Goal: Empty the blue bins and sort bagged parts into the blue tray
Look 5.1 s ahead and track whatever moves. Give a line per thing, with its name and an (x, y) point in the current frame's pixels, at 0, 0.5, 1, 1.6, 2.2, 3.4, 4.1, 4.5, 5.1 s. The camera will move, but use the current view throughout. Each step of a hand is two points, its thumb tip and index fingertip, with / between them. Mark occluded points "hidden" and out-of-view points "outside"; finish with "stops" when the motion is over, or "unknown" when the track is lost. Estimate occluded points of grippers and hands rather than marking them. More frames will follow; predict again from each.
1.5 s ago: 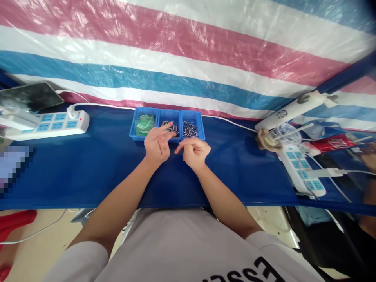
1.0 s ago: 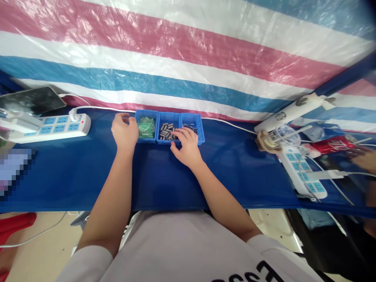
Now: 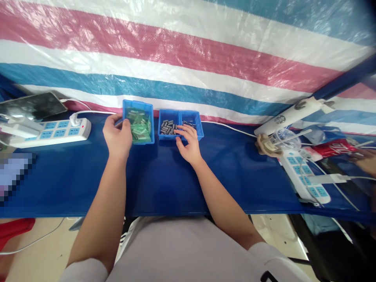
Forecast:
blue plastic bin: (139, 122) (170, 143) (173, 154) (172, 149) (124, 125) (140, 125) stops
bunch of green parts bags: (139, 126) (172, 153) hidden hidden (168, 157) (168, 164) (168, 168) (172, 171) (173, 176)
left hand: (127, 120)/(124, 115) (167, 156)/(172, 146) (179, 167)/(185, 165) (175, 167)/(181, 165) (120, 133)/(107, 129) (166, 163)/(160, 156) (163, 164)/(153, 152) (157, 160)/(152, 151) (154, 158)/(153, 155)
right hand: (179, 137)/(174, 133) (169, 175)/(169, 173) (174, 170)/(168, 159) (177, 168)/(182, 176) (178, 164)/(179, 167) (176, 169)/(179, 162) (171, 181)/(173, 163) (169, 183)/(167, 174) (174, 147)/(171, 134)

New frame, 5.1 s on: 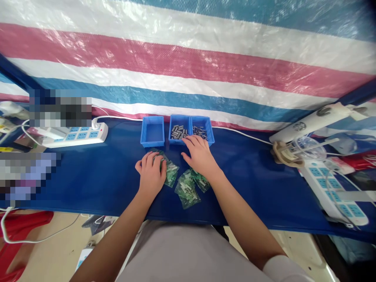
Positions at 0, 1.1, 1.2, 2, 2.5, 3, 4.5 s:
blue plastic bin: (153, 131) (153, 131) (153, 131) (153, 131) (153, 131) (153, 131) (161, 127)
blue plastic bin: (179, 129) (177, 140) (178, 140) (185, 147) (181, 140) (182, 130) (184, 129)
bunch of metal cylinders: (179, 132) (178, 144) (180, 148) (185, 171) stops
left hand: (164, 163)/(164, 160) (176, 149)/(165, 129) (176, 151)/(168, 131) (175, 154)/(178, 144) (173, 152)/(162, 143) (174, 139)/(172, 128) (174, 140)/(177, 134)
right hand: (184, 153)/(182, 140) (183, 161)/(183, 142) (185, 161)/(181, 147) (191, 161)/(179, 155) (186, 159)/(180, 147) (188, 147)/(189, 153) (201, 147)/(198, 142)

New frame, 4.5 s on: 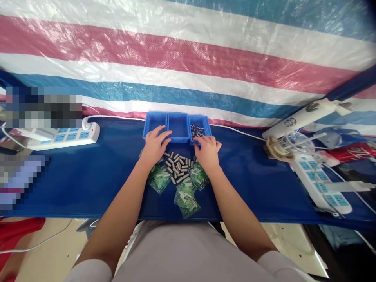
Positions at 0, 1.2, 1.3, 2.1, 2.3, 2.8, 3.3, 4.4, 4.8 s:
blue plastic bin: (200, 128) (178, 142) (179, 142) (204, 125) (199, 129) stops
bunch of green parts bags: (181, 186) (181, 186) (181, 186) (181, 186) (181, 186) (181, 186) (177, 177) (175, 172) (172, 164)
bunch of thin metal pins: (197, 131) (176, 162) (176, 163) (176, 154) (176, 154) (176, 154) (176, 154) (183, 152) hidden
left hand: (169, 139)/(172, 132) (172, 155)/(164, 133) (174, 158)/(164, 136) (159, 138)/(158, 130) (159, 139)/(159, 134) (155, 145)/(152, 136) (159, 180)/(159, 167) (165, 177)/(165, 160) (166, 181)/(165, 161)
right hand: (196, 144)/(193, 140) (181, 154)/(180, 149) (182, 152)/(180, 149) (211, 132)/(211, 137) (208, 133)/(208, 135) (200, 150)/(203, 137) (195, 191)/(190, 176) (182, 198)/(185, 167) (181, 185)/(185, 158)

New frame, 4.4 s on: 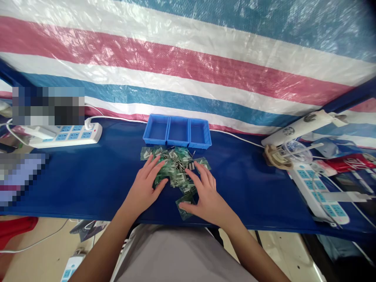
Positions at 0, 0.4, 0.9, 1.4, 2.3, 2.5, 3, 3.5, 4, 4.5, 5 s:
bunch of green parts bags: (176, 175) (173, 167) (176, 163) (172, 163) (177, 169) stops
left hand: (165, 180)/(166, 162) (165, 183)/(165, 164) (171, 174)/(172, 158) (158, 166)/(157, 155) (152, 155)/(147, 147) (156, 156)/(152, 148) (151, 157)/(153, 153) (157, 146)/(158, 146) (176, 149)/(177, 148) (174, 145)/(175, 143) (173, 146)/(173, 143)
right hand: (181, 202)/(185, 170) (180, 189)/(185, 162) (176, 175)/(182, 154) (171, 187)/(173, 179) (186, 142)/(182, 141) (186, 147)/(182, 146) (183, 150)/(180, 149) (182, 151)/(180, 143) (184, 144)/(184, 146) (184, 145)/(182, 144) (184, 147)/(187, 147)

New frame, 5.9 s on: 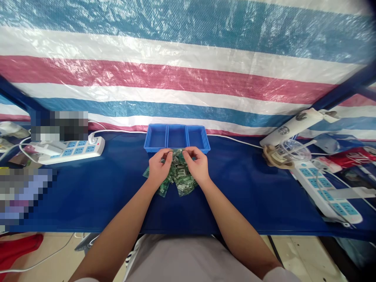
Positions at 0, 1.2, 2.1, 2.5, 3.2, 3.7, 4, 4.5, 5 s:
small green parts bag: (177, 154) (176, 152) (177, 155) (177, 155) (174, 146) (176, 152) (174, 153) (175, 149) (177, 150)
left hand: (171, 153)/(172, 152) (171, 153)/(171, 150) (174, 156)/(175, 151) (174, 156)/(175, 152) (172, 157)/(176, 157) (174, 159)/(177, 162) (172, 155)/(168, 148) (168, 157)/(172, 152) (171, 157)/(173, 156)
right hand: (184, 152)/(184, 152) (181, 153)/(180, 152) (181, 154)/(184, 149) (181, 153)/(181, 151) (182, 155)/(184, 153) (181, 155)/(180, 153) (181, 155)/(179, 152) stops

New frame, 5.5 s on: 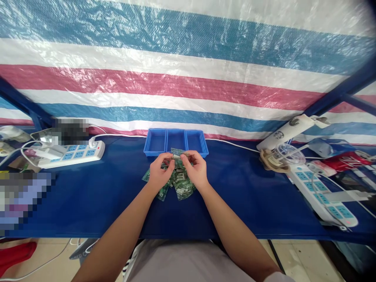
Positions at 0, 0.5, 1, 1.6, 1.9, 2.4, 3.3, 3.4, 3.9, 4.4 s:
small green parts bag: (177, 156) (176, 155) (172, 153) (176, 157) (177, 156) (176, 156) (157, 144) (156, 144) (157, 143) (160, 148)
left hand: (173, 161)/(173, 156) (176, 162)/(177, 156) (172, 158)/(170, 152) (172, 160)/(172, 153) (175, 161)/(174, 152) (175, 161)/(172, 151) (152, 147)/(153, 145) (150, 146)/(151, 144) (155, 143)/(156, 143) (159, 148)/(159, 152)
right hand: (182, 156)/(183, 156) (179, 159)/(178, 157) (179, 161)/(178, 153) (176, 161)/(176, 158) (178, 159)/(179, 156) (179, 159)/(180, 155) (179, 158)/(178, 156) (179, 159)/(177, 157) (180, 159)/(177, 157) (177, 163)/(172, 162)

